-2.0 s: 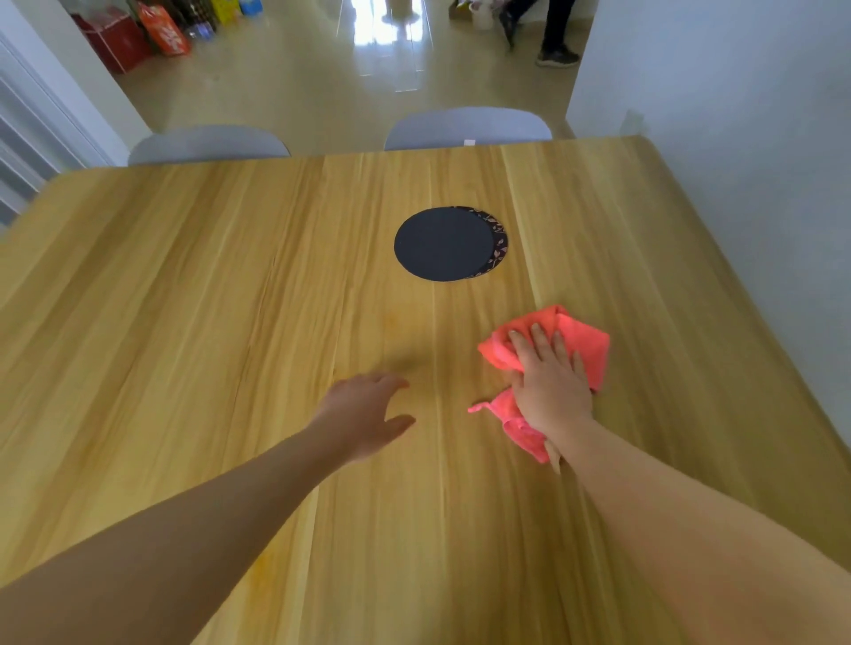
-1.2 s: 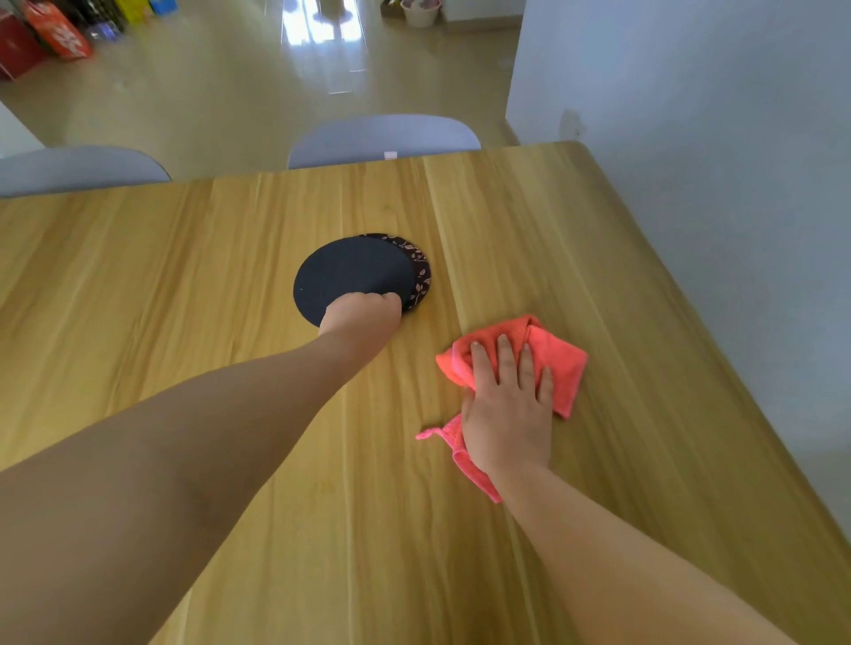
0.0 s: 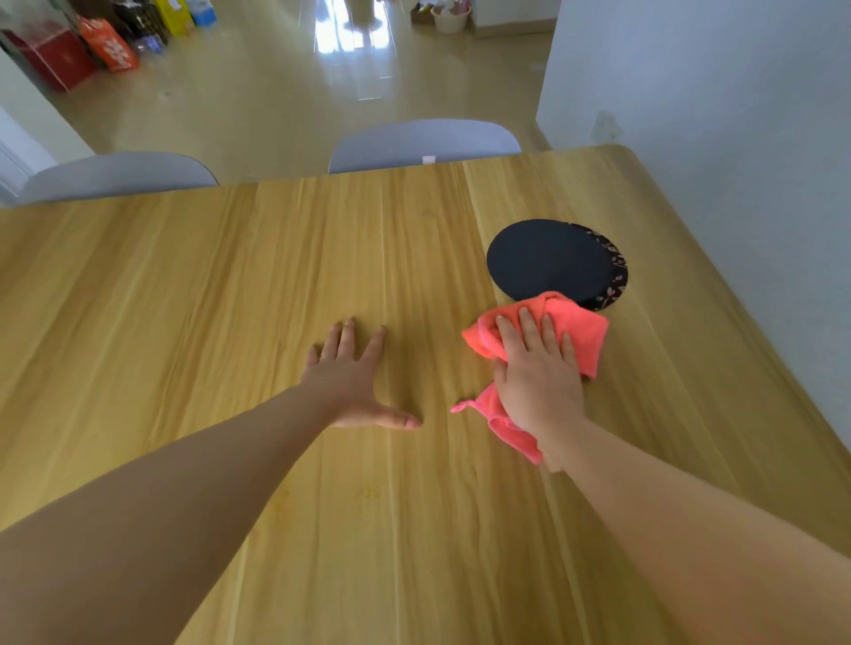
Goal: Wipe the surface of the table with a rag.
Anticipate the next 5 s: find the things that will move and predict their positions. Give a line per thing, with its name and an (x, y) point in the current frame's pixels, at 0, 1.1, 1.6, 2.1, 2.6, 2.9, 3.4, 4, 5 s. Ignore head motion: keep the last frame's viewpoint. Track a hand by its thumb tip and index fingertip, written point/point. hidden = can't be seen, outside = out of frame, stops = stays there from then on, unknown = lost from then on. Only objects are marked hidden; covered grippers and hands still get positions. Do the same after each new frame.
coral pink rag: (536, 356) (438, 426) (485, 486) (476, 526) (468, 596) outside outside outside outside
left hand: (419, 424)/(379, 322) (372, 430)/(351, 356) (311, 494)/(299, 429) (266, 591)/(268, 517) outside/(187, 577) outside/(131, 622) outside outside outside
right hand: (502, 353)/(507, 309) (409, 442)/(390, 394) (437, 520)/(433, 474) (415, 575)/(422, 513) (396, 636)/(403, 551) outside/(303, 586) outside outside outside

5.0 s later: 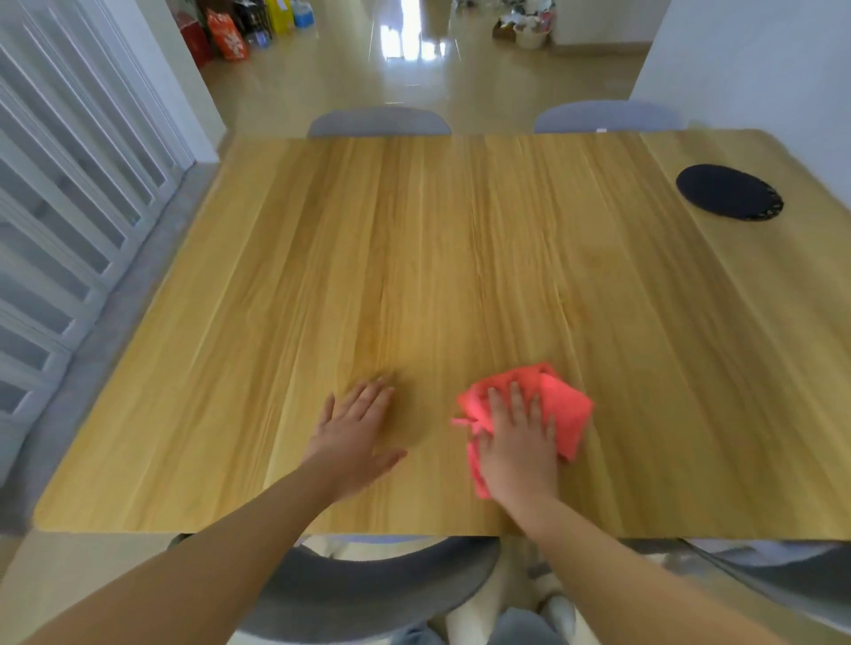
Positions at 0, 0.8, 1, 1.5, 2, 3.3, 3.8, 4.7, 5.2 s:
coral pink rag: (524, 419) (476, 394) (486, 413) (547, 390) (628, 312) (465, 302) (421, 314) (418, 298) (398, 356)
left hand: (409, 442)/(394, 376) (296, 428)/(295, 388) (340, 411)/(344, 373) (429, 381)/(430, 347) (485, 338)/(474, 307) (416, 287)/(409, 267) (345, 321)/(336, 301) (281, 391)/(263, 371) (246, 393)/(253, 368)
right hand: (492, 412)/(504, 377) (435, 398)/(434, 363) (450, 407)/(464, 372) (511, 387)/(519, 351) (593, 299)/(610, 279) (449, 322)/(442, 313) (401, 340)/(406, 325) (389, 322)/(380, 295) (366, 371)/(365, 347)

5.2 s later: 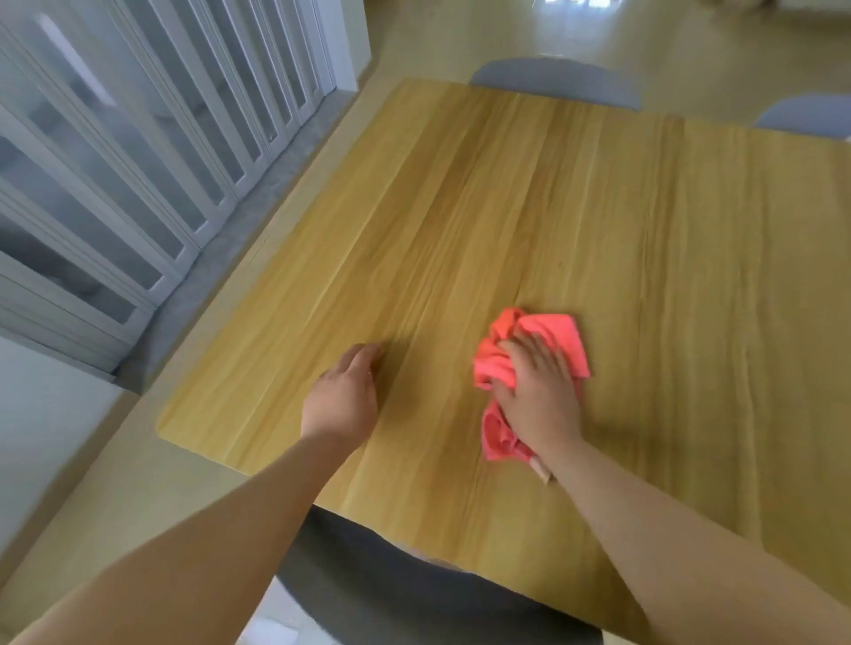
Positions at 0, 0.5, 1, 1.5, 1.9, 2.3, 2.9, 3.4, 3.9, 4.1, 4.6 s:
coral pink rag: (529, 375) (398, 409) (371, 395) (327, 401) (397, 430) (339, 349) (361, 416) (499, 279) (380, 319) (297, 373) (187, 423)
left hand: (363, 366)/(373, 339) (283, 378)/(301, 347) (281, 344)/(306, 317) (275, 296)/(304, 286) (306, 292)/(335, 288) (347, 255)/(373, 264) (399, 214)/(422, 225) (495, 192)/(520, 199) (453, 259)/(471, 280) (402, 285)/(414, 311) (324, 324)/(332, 355)
right hand: (489, 380)/(492, 350) (359, 404)/(361, 363) (309, 382)/(359, 351) (292, 357)/(335, 343) (361, 376)/(406, 382) (311, 296)/(346, 317) (382, 359)/(400, 400) (486, 235)/(523, 243) (381, 255)/(397, 281) (327, 318)/(332, 356) (159, 415)/(140, 444)

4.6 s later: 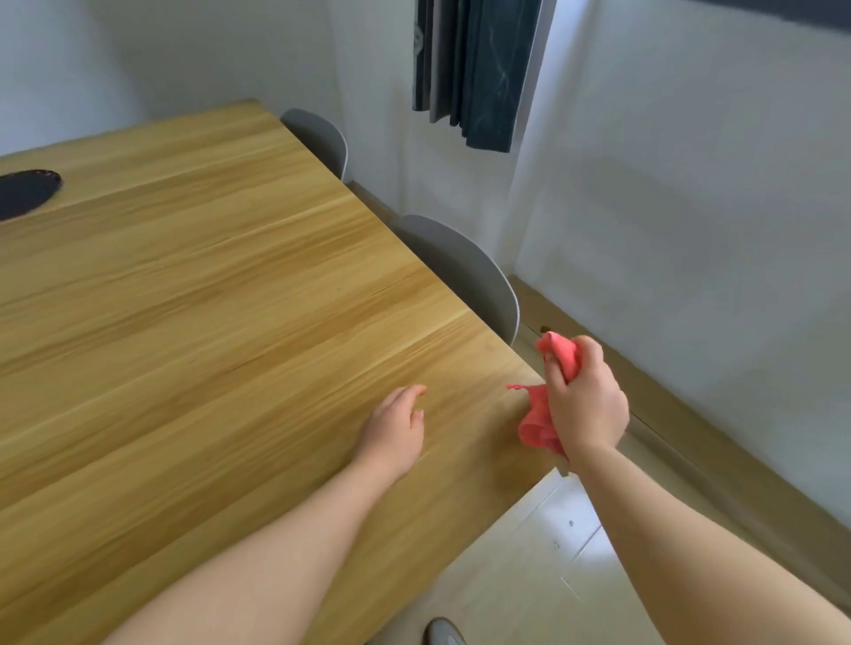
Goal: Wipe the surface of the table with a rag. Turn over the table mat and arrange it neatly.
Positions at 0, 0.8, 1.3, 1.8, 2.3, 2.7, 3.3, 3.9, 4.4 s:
left hand: (415, 406)/(423, 384) (362, 437)/(357, 398) outside outside outside outside outside outside outside/(13, 167)
right hand: (556, 355)/(572, 350) (446, 400)/(465, 343) outside outside outside outside outside outside outside/(25, 209)

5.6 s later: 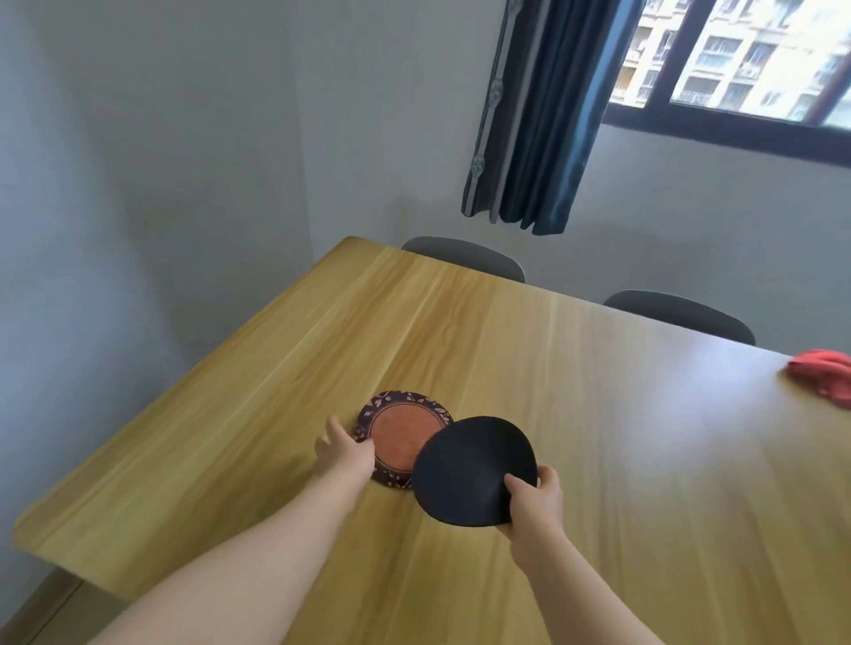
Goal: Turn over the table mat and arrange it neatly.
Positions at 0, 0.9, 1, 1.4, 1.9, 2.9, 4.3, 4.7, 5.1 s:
round floral mat with beige rim and black back: (475, 471) (523, 511) (524, 512) (522, 509) (519, 508) (627, 513) outside (802, 563) (799, 569)
left hand: (367, 433)/(334, 411) (389, 478)/(405, 461) (382, 475)/(399, 460) (375, 469)/(392, 457) (378, 494)/(422, 455) (638, 490)/(623, 481) (825, 588)/(787, 565) (799, 590)/(765, 547) (783, 599)/(752, 549)
right hand: (507, 481)/(514, 463) (553, 517)/(565, 514) (554, 516)/(566, 514) (551, 516)/(563, 514) (550, 517)/(562, 515) (647, 529)/(634, 510) outside outside outside

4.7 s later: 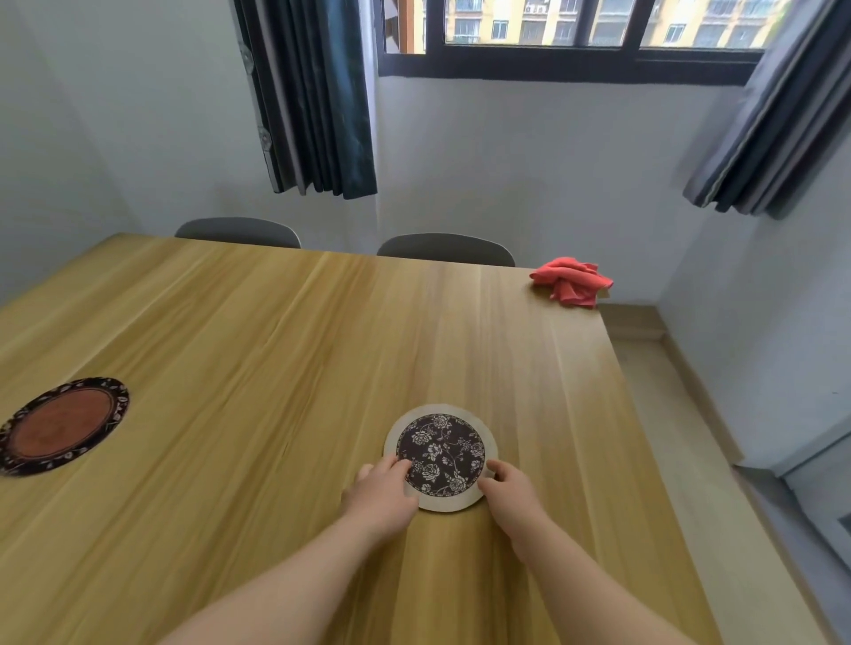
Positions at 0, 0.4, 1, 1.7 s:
round floral mat with beige rim and black back: (440, 456) (435, 463) (427, 476) (426, 477)
left hand: (413, 481)/(412, 450) (399, 493)/(400, 454) (401, 511)/(388, 464) (394, 528)/(388, 472)
right hand: (484, 478)/(485, 456) (480, 488)/(468, 481) (471, 500)/(456, 495) (455, 509)/(454, 481)

